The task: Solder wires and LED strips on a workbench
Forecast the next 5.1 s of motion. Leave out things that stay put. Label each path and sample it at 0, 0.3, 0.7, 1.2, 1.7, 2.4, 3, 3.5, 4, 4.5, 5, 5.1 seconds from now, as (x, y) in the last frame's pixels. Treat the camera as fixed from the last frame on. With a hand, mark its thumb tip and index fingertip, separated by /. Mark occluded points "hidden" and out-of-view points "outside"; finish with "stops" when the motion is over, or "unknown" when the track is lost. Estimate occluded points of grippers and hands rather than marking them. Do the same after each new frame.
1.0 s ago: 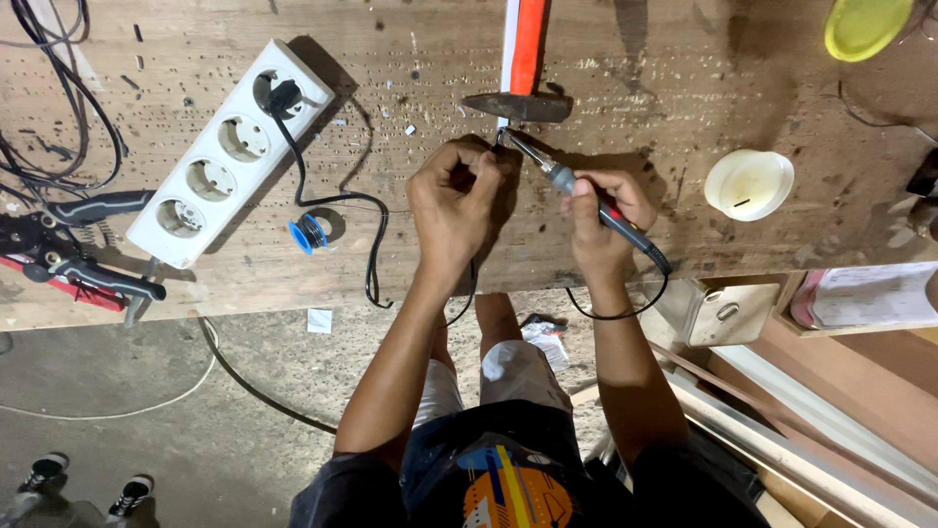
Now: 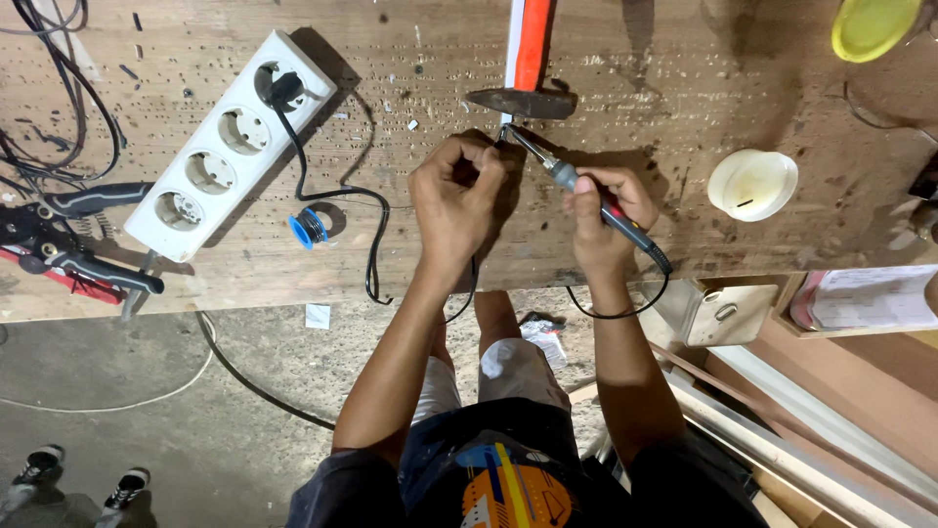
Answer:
grey soldering iron: (575, 185) (574, 185) (574, 186) (574, 185) (574, 185) (573, 186) (595, 194) (601, 192) (585, 190) (576, 190) stops
right hand: (584, 177)/(580, 173) (584, 176)/(580, 171) (584, 177)/(580, 171) (582, 177)/(579, 173) (580, 178)/(578, 174) (584, 177)/(588, 182) (609, 190)/(616, 191) (615, 189)/(618, 191) (601, 183)/(604, 188) (587, 182)/(593, 186) stops

